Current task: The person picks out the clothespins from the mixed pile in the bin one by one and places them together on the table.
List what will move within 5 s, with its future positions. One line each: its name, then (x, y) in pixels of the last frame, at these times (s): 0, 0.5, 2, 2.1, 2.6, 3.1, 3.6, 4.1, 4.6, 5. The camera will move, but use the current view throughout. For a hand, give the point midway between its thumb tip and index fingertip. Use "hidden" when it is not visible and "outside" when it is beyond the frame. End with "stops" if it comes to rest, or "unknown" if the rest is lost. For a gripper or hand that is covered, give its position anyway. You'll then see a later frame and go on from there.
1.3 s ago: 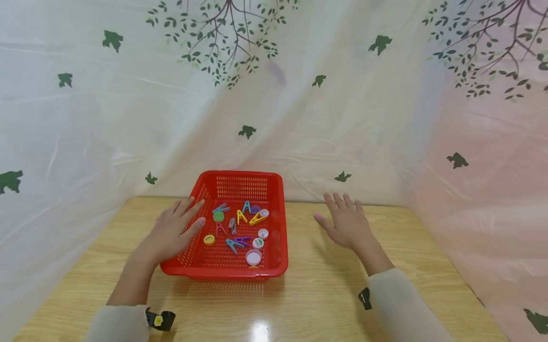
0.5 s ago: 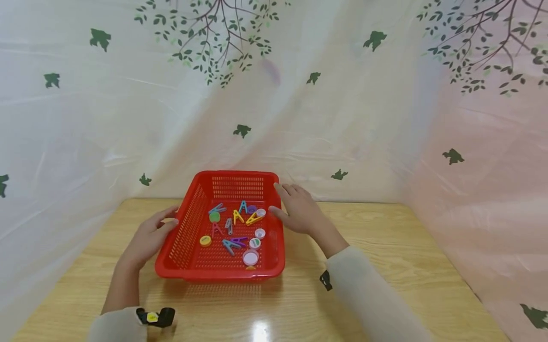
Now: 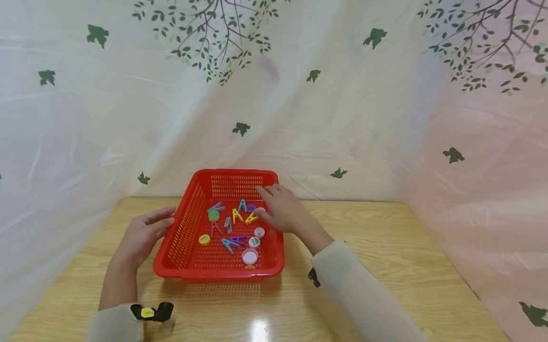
purple clothespin: (239, 240) (239, 240) (239, 240) (239, 240) (236, 240) (230, 232) (225, 223) (230, 212) (246, 201) (258, 193)
right hand: (257, 201) (244, 215) (239, 243) (240, 243) (240, 244) (234, 236) (229, 225) (235, 215) (251, 204) (263, 197)

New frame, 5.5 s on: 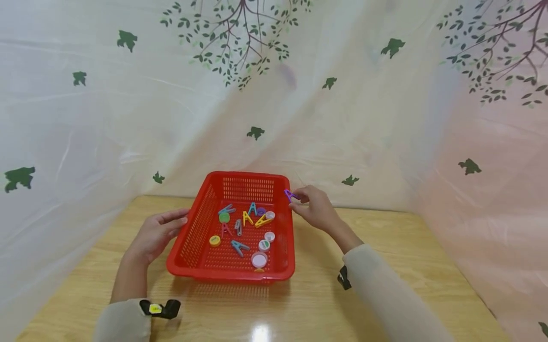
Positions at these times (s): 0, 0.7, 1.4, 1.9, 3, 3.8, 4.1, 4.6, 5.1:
purple clothespin: (289, 196) (312, 201) (321, 213) (326, 216) stops
right hand: (291, 201) (313, 207) (321, 219) (325, 222) (322, 220) (323, 219) (320, 209) (298, 192) (271, 200)

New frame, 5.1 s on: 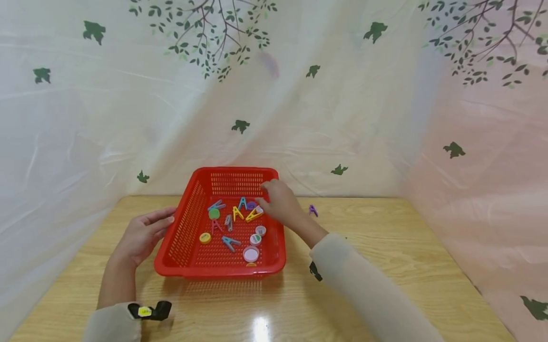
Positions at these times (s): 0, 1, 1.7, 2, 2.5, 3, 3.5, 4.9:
light blue clothespin: (230, 243) (230, 243) (230, 243) (230, 243) (228, 241) (226, 242) (226, 242) (233, 211)
right hand: (259, 195) (233, 234) (231, 247) (234, 251) (236, 251) (235, 249) (233, 248) (240, 217)

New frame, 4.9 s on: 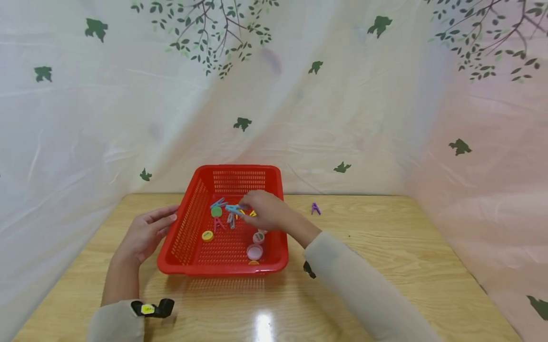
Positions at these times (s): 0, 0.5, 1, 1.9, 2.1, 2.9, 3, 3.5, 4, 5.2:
light blue clothespin: (235, 209) (256, 200) (284, 186) (324, 195) (325, 198) (327, 208) stops
right hand: (242, 215) (263, 204) (288, 194) (325, 200) (327, 203) (328, 214) stops

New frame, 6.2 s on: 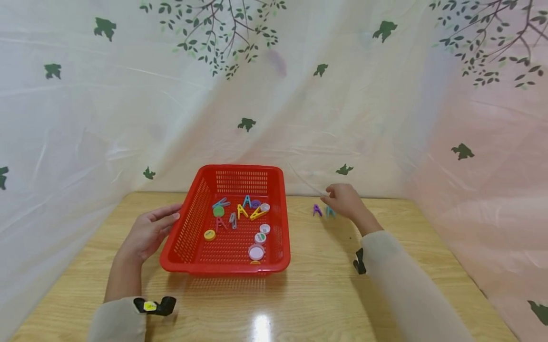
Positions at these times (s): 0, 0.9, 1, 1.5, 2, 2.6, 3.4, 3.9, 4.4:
right hand: (324, 194) (282, 185) (278, 185) (265, 191) (257, 196) (253, 205) (252, 212) stops

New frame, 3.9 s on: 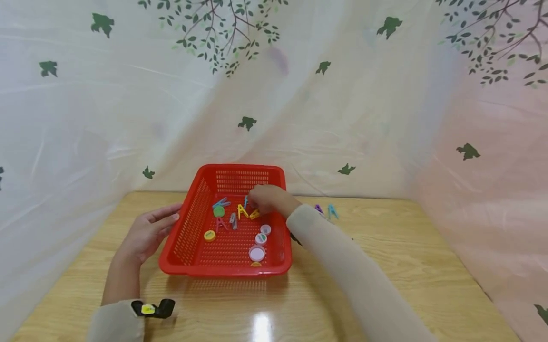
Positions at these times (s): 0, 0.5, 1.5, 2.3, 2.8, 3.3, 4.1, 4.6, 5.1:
yellow clothespin: (255, 215) (255, 215) (248, 209) (247, 199) (256, 186) (279, 177) (318, 180) (337, 191) (347, 204)
right hand: (255, 213) (256, 211) (248, 209) (250, 200) (259, 188) (283, 180) (320, 184) (339, 194) (348, 208)

